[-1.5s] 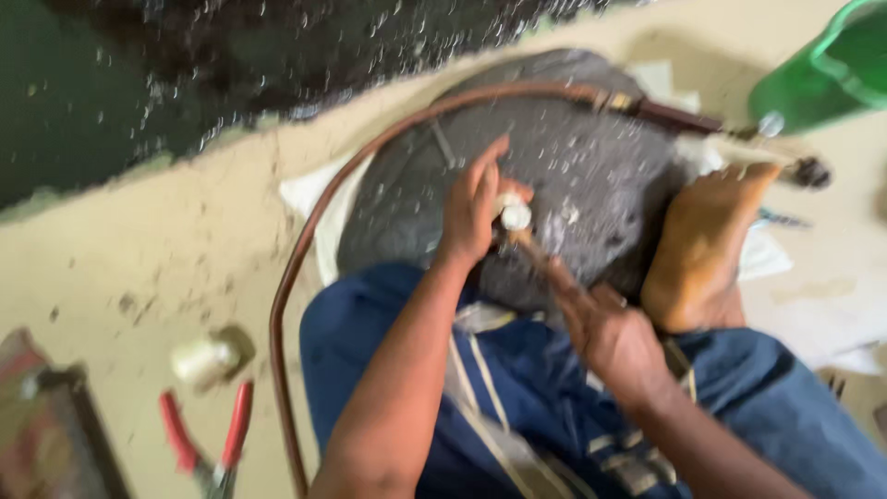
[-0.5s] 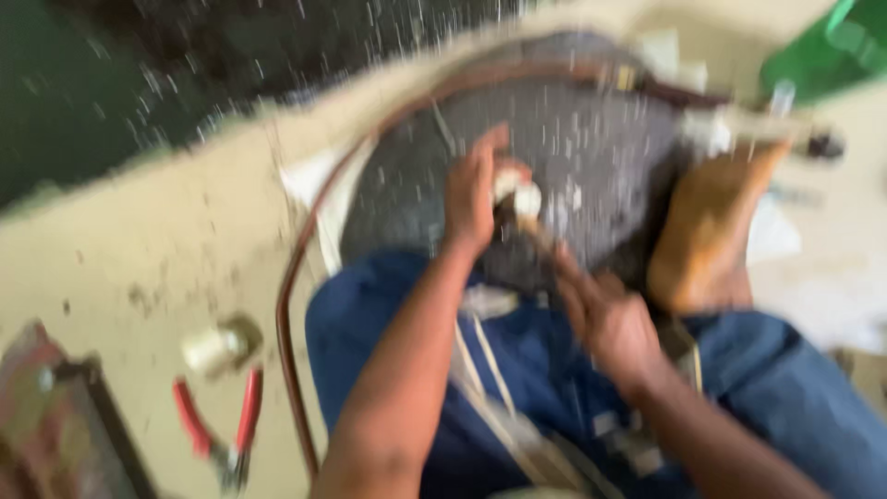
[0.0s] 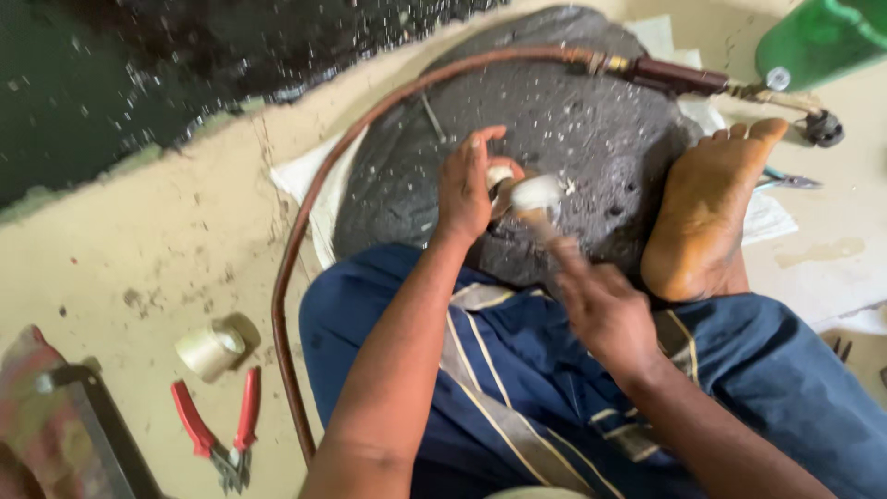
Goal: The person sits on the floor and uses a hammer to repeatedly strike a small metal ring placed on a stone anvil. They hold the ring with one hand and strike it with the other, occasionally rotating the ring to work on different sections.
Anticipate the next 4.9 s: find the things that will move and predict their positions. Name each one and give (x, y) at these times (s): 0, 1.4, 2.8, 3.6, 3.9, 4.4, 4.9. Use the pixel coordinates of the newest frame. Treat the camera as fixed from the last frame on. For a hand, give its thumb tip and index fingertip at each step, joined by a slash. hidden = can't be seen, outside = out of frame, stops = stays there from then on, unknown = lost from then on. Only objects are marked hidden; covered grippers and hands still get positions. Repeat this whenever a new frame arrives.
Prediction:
wooden-handled metal hammer: (545, 231) (525, 232) (573, 220) (527, 224) stops
left hand: (478, 139)/(505, 131) (479, 150)/(503, 131) (478, 133)/(507, 131) (465, 130)/(502, 128) (474, 144)/(500, 132) (460, 138)/(487, 119) (477, 152)/(497, 138)
right hand: (568, 279)/(575, 238) (556, 292)/(555, 252) (584, 276)/(597, 238) (558, 288)/(561, 245) (555, 294)/(557, 251) (550, 295)/(547, 247) (552, 294)/(557, 251)

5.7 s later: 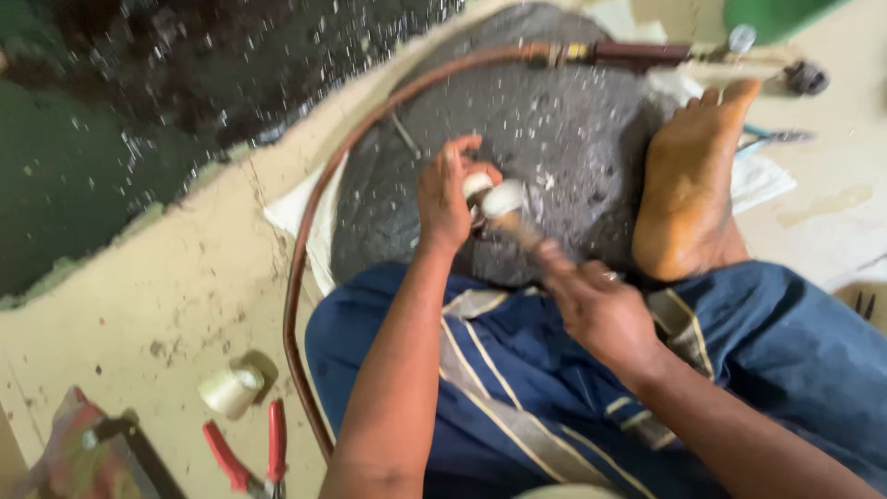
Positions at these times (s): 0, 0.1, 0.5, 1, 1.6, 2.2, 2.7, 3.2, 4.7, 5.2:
wooden-handled metal hammer: (523, 233) (504, 222) (504, 229) (507, 224) (504, 224) (541, 234) (525, 222) (551, 244) (565, 214) (533, 248)
left hand: (449, 148)/(479, 144) (448, 155)/(475, 141) (438, 156)/(459, 129) (440, 154)/(482, 154) (437, 140)/(478, 132) (442, 154)/(469, 129) (446, 144)/(475, 132) (447, 162)/(470, 139) (451, 135)/(472, 116) (446, 140)/(466, 112)
right hand: (556, 287)/(553, 243) (552, 287)/(544, 246) (546, 288)/(535, 244) (556, 285)/(548, 242) (546, 283)/(537, 244) (566, 279)/(572, 240) (564, 279)/(561, 239) (566, 281)/(568, 243) (582, 272)/(593, 231) (555, 294)/(547, 255)

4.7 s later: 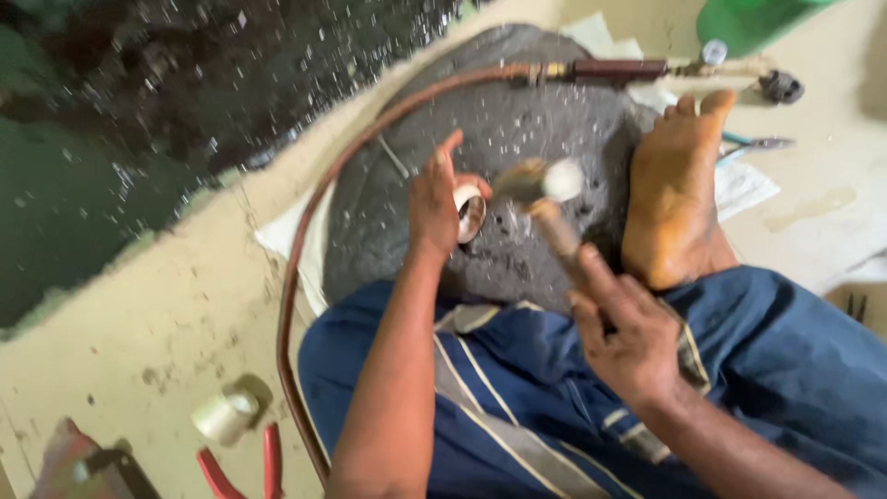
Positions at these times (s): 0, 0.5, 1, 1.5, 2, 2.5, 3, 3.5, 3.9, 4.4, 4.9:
wooden-handled metal hammer: (556, 229) (526, 263) (522, 237) (531, 256) (503, 246) (559, 249) (518, 243) (542, 251) (505, 241) (513, 260) (497, 242)
left hand: (440, 154)/(461, 134) (435, 160)/(455, 131) (427, 165)/(459, 149) (431, 188)/(441, 153) (435, 173)/(482, 184) (436, 184)/(451, 157) (429, 170)/(460, 155) (438, 185)/(446, 153) (433, 168)/(469, 165) (444, 183)/(457, 156) (438, 180)/(444, 145)
right hand: (575, 286)/(584, 245) (550, 308)/(540, 270) (554, 296)/(556, 254) (543, 302)/(542, 263) (547, 307)/(545, 267) (568, 288)/(578, 252) (555, 303)/(555, 262) (553, 302)/(553, 263) (549, 306)/(544, 265) (548, 317)/(544, 277) (544, 304)/(533, 264)

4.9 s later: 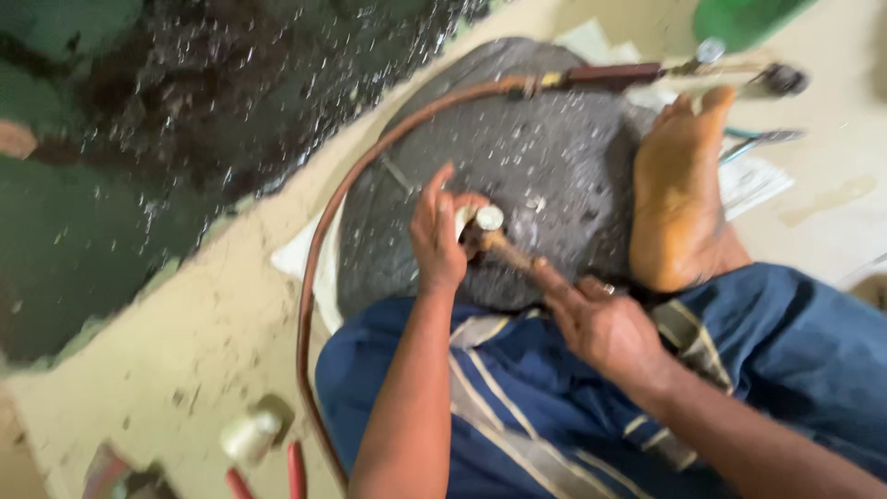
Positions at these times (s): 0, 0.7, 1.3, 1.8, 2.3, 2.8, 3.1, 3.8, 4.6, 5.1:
wooden-handled metal hammer: (504, 251) (509, 249) (503, 261) (530, 262) (506, 257) (498, 252) (534, 243) (498, 252) (566, 239) (509, 253)
left hand: (441, 195)/(446, 160) (432, 191)/(443, 154) (439, 200)/(440, 161) (436, 182)/(456, 155) (432, 189)/(450, 169) (436, 186)/(441, 160) (436, 179)/(459, 163) (432, 199)/(448, 164) (438, 176)/(466, 161) (440, 173)/(467, 161)
right hand: (556, 310)/(541, 270) (557, 307)/(553, 262) (554, 313)/(549, 269) (574, 323)/(573, 277) (556, 311)/(552, 270) (554, 313)/(540, 271) (574, 302)/(575, 260) (555, 304)/(539, 262) (574, 284)/(581, 236) (550, 304)/(539, 261)

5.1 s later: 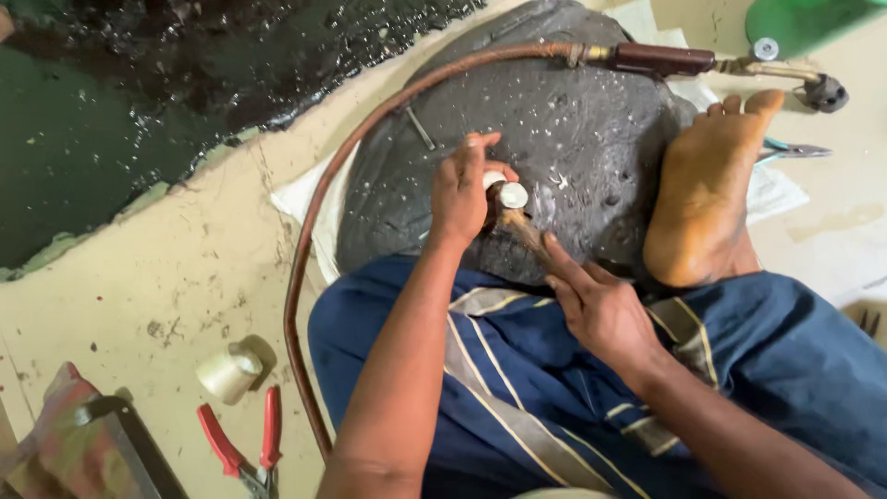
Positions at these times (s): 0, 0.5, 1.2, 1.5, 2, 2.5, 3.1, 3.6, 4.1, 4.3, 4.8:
wooden-handled metal hammer: (524, 230) (568, 219) (548, 233) (576, 233) (545, 223) (530, 233) (513, 235) (514, 230) (523, 218) (539, 237) (533, 236)
left hand: (470, 138)/(495, 131) (455, 152)/(485, 137) (461, 149)/(481, 125) (463, 159)/(473, 127) (460, 142)/(485, 127) (457, 157)/(467, 124) (463, 159)/(485, 141) (459, 153)/(491, 143) (459, 165)/(477, 137) (467, 167)/(478, 140) (466, 150)/(499, 131)
right hand: (556, 285)/(553, 242) (584, 278)/(595, 233) (562, 287)/(560, 247) (571, 281)/(580, 236) (573, 282)/(582, 237) (558, 285)/(562, 239) (556, 292)/(555, 248) (550, 289)/(542, 243) (559, 282)/(557, 238) (560, 285)/(559, 240) (572, 302)/(571, 258)

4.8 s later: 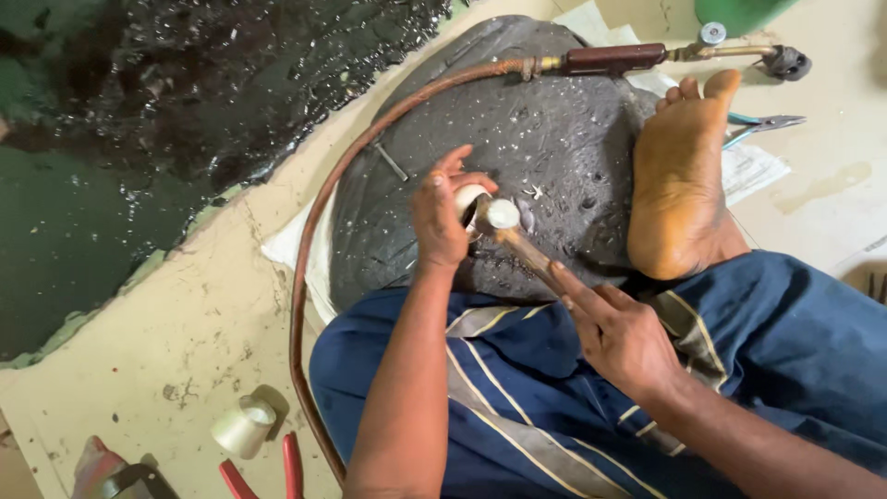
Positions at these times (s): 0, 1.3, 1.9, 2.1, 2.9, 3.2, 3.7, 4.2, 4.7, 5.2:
wooden-handled metal hammer: (518, 245) (556, 261) stops
wide silver metal ring: (471, 207) (553, 327) (547, 342) (556, 343) (570, 353) (567, 364) (550, 343) (565, 339) (566, 348) (573, 348)
left hand: (434, 175)/(466, 149) (521, 333)/(532, 249) (556, 400)/(545, 295) (556, 404)/(548, 295) (545, 407)/(558, 295) (560, 436)/(550, 286) (512, 309)/(555, 266) (524, 298)/(563, 286) (524, 291)/(568, 319) (553, 324)/(581, 303)
right hand: (568, 306)/(558, 262) (543, 377)/(556, 275) (582, 370)/(558, 296) (589, 360)/(565, 298) (595, 404)/(596, 300) (579, 410)/(582, 311) (533, 404)/(558, 292) (585, 345)/(570, 299) (588, 302)/(556, 312) (597, 343)/(586, 295)

